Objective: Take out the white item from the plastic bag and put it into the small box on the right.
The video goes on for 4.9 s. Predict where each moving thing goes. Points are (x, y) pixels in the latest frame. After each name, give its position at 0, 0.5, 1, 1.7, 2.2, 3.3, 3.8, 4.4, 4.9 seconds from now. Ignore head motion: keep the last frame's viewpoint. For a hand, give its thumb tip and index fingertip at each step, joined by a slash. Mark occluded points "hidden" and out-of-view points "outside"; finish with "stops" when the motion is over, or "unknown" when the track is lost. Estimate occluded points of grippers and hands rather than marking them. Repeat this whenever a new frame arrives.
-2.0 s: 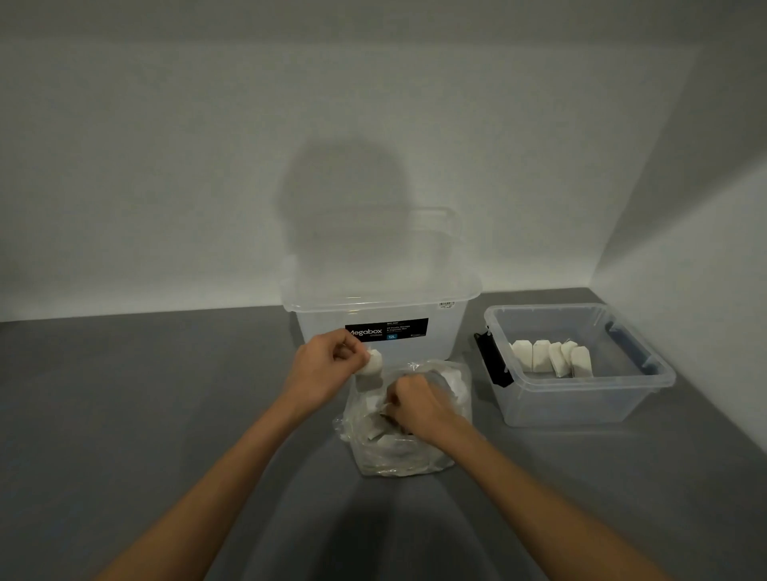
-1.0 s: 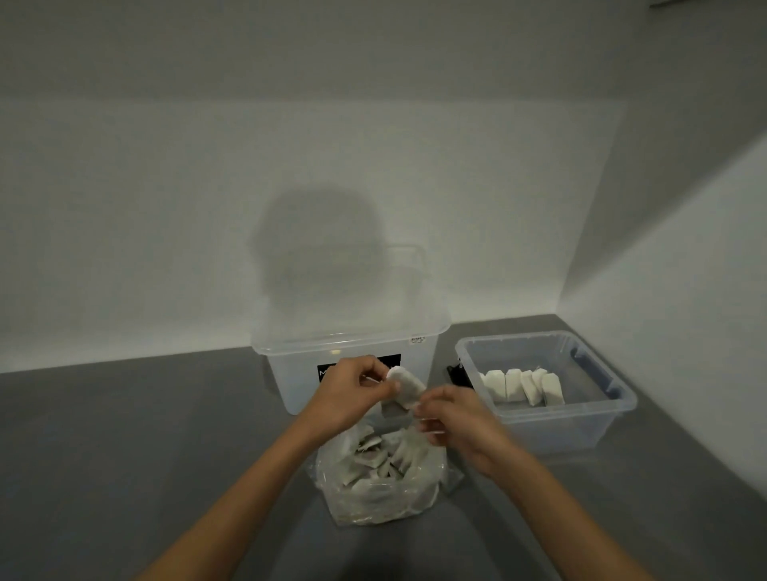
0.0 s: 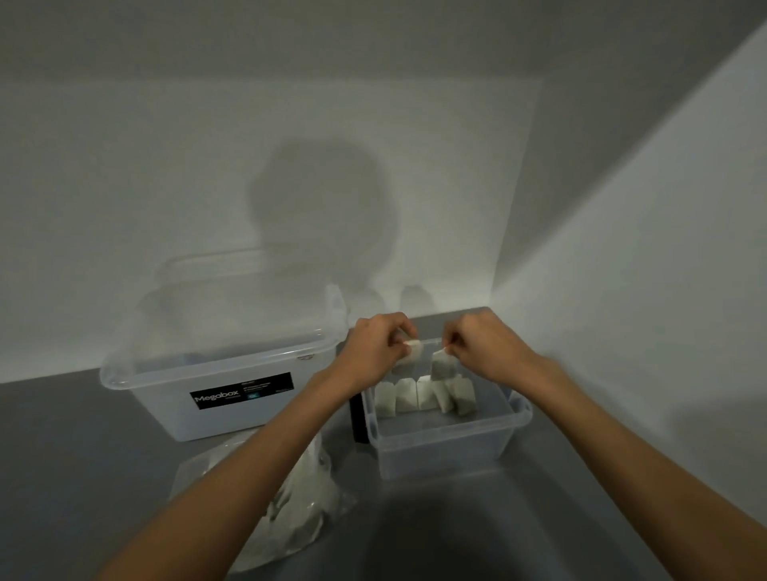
white tea bag: (409, 357) (428, 399) (427, 407) (430, 403) (424, 402) stops
white tea bag: (445, 365) (453, 399) (448, 400) stops
white tea bag: hidden hidden hidden hidden hidden hidden (232, 463) (227, 457) (191, 489)
left hand: (407, 346)/(415, 338) (416, 382)/(427, 386) (420, 379)/(418, 381) (427, 381)/(427, 363) (419, 366)/(411, 366) (222, 456)/(223, 457) (215, 447)/(214, 477) (220, 454)/(230, 438) (192, 465)/(198, 462)
right hand: (456, 344)/(448, 350) (455, 373)/(449, 378) (449, 366)/(443, 367) (451, 368)/(444, 368) (454, 356)/(447, 358) (260, 486)/(255, 486) (246, 465)/(257, 468) (248, 464)/(239, 438) (264, 489)/(261, 474)

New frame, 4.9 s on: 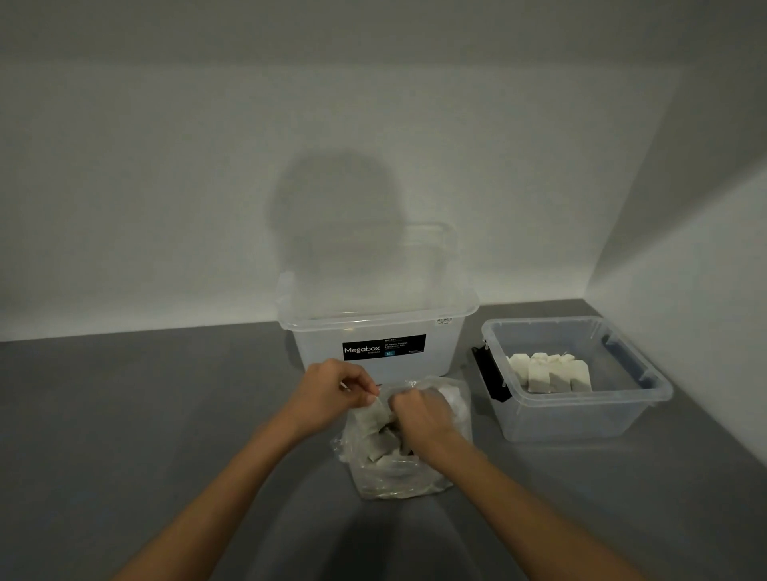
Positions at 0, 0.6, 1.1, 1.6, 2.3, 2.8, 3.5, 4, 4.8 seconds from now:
white tea bag: (373, 416) (375, 396) (452, 348) (554, 342) (524, 372) (523, 373) hidden hidden hidden
white tea bag: hidden (431, 379) (509, 344) (583, 330) (546, 379) (540, 382) hidden hidden hidden
left hand: (372, 397)/(376, 394) (362, 374)/(378, 362) (438, 336)/(460, 334) (550, 327)/(551, 327) (513, 348)/(510, 343) (510, 349)/(512, 340) (504, 297)/(497, 298) (392, 400)/(392, 404) (364, 423)/(378, 417)
right hand: (409, 433)/(405, 419) (442, 376)/(435, 373) (524, 337)/(521, 332) (597, 320)/(589, 325) (531, 351)/(528, 359) (531, 349)/(524, 353) (542, 287)/(534, 294) (429, 374)/(428, 384) (408, 424)/(401, 426)

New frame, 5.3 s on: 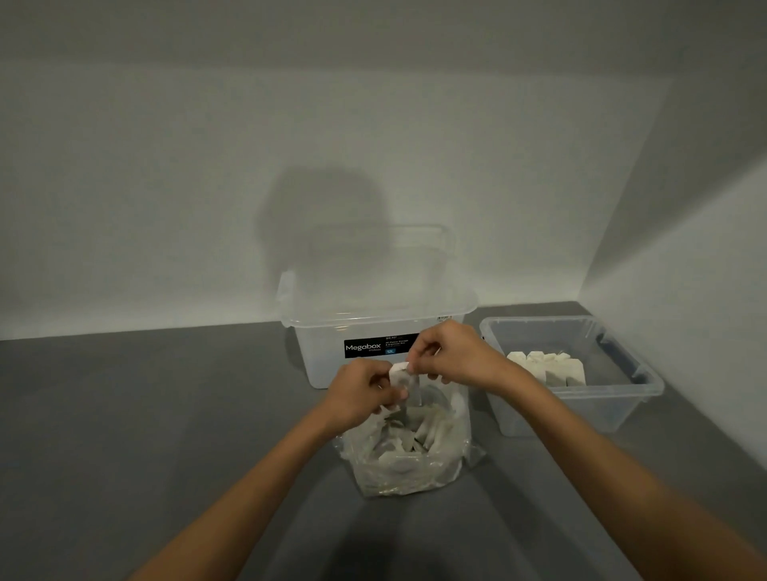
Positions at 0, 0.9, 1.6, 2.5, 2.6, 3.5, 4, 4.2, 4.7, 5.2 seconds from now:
white tea bag: (403, 380) (381, 396) (381, 391) (374, 387) (374, 383) (457, 346) (552, 334) (544, 352) (521, 374) (520, 379)
white tea bag: hidden hidden (419, 374) (404, 369) (408, 369) (490, 324) (580, 333) (568, 360) (539, 372) (532, 375)
left hand: (406, 393)/(401, 390) (383, 379)/(383, 374) (386, 372)/(392, 367) (394, 361)/(386, 364) (403, 357)/(393, 360) (468, 327)/(466, 326) (545, 319)/(550, 320) (535, 324)/(534, 330) (508, 341)/(504, 347) (501, 349)/(500, 353)
right hand: (410, 367)/(406, 363) (417, 417)/(410, 407) (435, 359)/(431, 359) (405, 356)/(397, 342) (406, 355)/(403, 355) (491, 301)/(485, 307) (583, 316)/(576, 324) (565, 341)/(556, 346) (537, 350)/(533, 354) (530, 350)/(526, 353)

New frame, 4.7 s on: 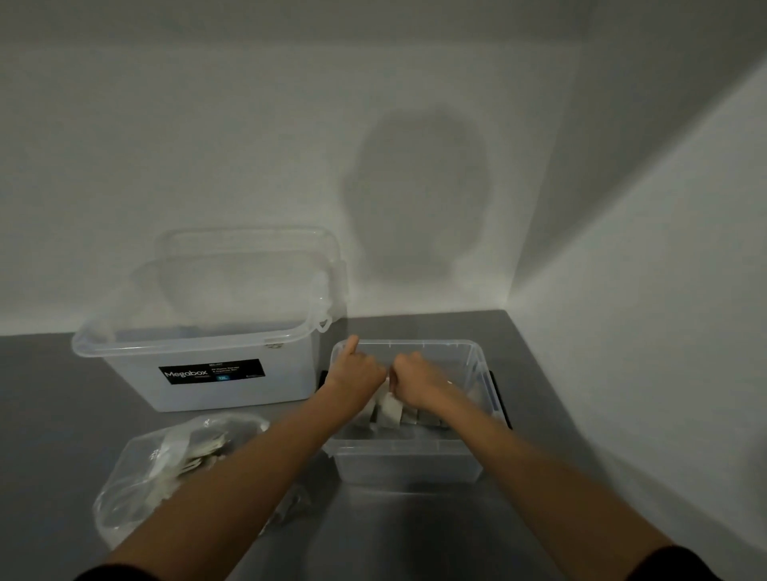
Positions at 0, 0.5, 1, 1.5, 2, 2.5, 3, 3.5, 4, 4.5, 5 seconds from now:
white tea bag: hidden hidden hidden hidden hidden (186, 459) (186, 446) (172, 442) (177, 419) (162, 426) (151, 438)
left hand: (362, 370)/(361, 375) (356, 378)/(356, 382) (344, 351)/(339, 351) (197, 414)/(199, 424) (172, 474)/(180, 472) (183, 460)/(201, 421) (179, 442)/(183, 428) (171, 445)/(183, 421) (155, 415)/(156, 405) (159, 407)/(162, 398) (153, 416)/(153, 411)
right hand: (398, 380)/(397, 384) (392, 380)/(390, 382) (378, 353)/(377, 359) (208, 388)/(212, 397) (212, 491)/(218, 474) (197, 432)/(193, 439) (195, 411)/(198, 416) (163, 417)/(171, 415) (197, 436)/(194, 435) (173, 412)/(173, 410) (215, 451)/(211, 465)

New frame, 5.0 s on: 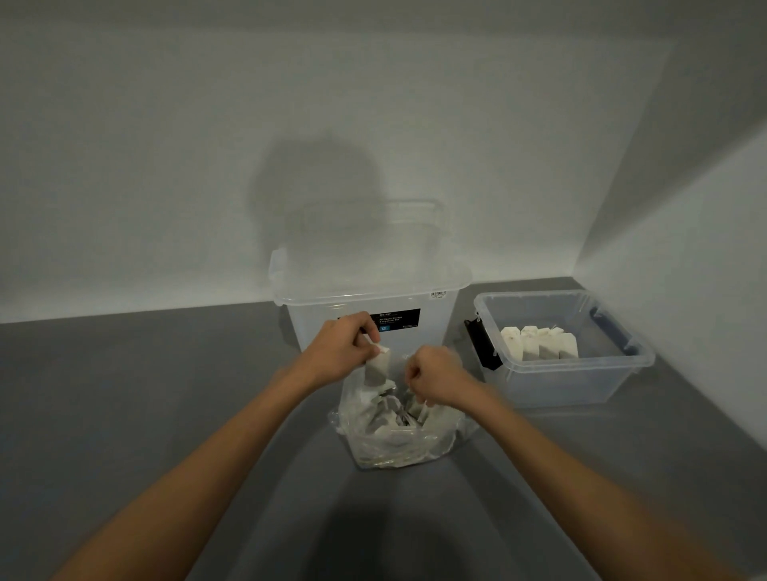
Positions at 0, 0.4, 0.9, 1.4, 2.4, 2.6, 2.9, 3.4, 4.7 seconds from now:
white tea bag: (378, 365) (371, 365) (380, 362) (414, 338) (546, 344) (540, 350) (532, 349) (536, 349) hidden
white tea bag: hidden hidden (403, 340) (435, 328) (569, 343) (565, 347) (555, 346) (562, 349) hidden
left hand: (375, 348)/(375, 343) (355, 351)/(373, 362) (394, 348)/(392, 348) (431, 327)/(425, 328) (542, 332)/(544, 329) (536, 335)/(531, 334) (522, 333)/(519, 328) (523, 326)/(521, 320) (370, 389)/(353, 357)
right hand: (418, 379)/(414, 391) (407, 421)/(407, 421) (414, 352)/(416, 346) (430, 306)/(427, 300) (580, 320)/(569, 327) (575, 325)/(567, 331) (565, 324)/(555, 327) (566, 320)/(563, 325) (407, 384)/(398, 385)

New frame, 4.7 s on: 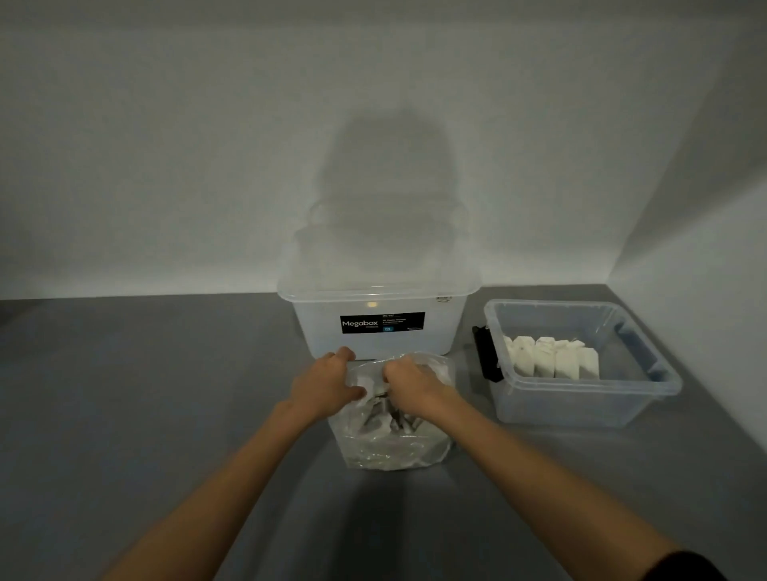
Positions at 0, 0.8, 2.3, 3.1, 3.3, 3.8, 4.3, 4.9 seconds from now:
white tea bag: hidden (395, 380) (363, 364) (357, 367) (361, 368) (396, 332) (556, 304) (571, 367)
white tea bag: hidden hidden hidden hidden (372, 424) (443, 342) (602, 304) (601, 369)
left hand: (364, 390)/(352, 356) (358, 363)/(363, 343) (371, 347)/(367, 346) (349, 348)/(361, 351) (354, 347)/(365, 338) (389, 312)/(395, 316) (541, 286)/(547, 291) (565, 351)/(568, 351)
right hand: (402, 388)/(394, 388) (419, 369)/(412, 376) (404, 374)/(397, 382) (385, 421)/(389, 425) (389, 414)/(390, 418) (456, 330)/(447, 329) (614, 285)/(606, 286) (606, 343)/(593, 344)

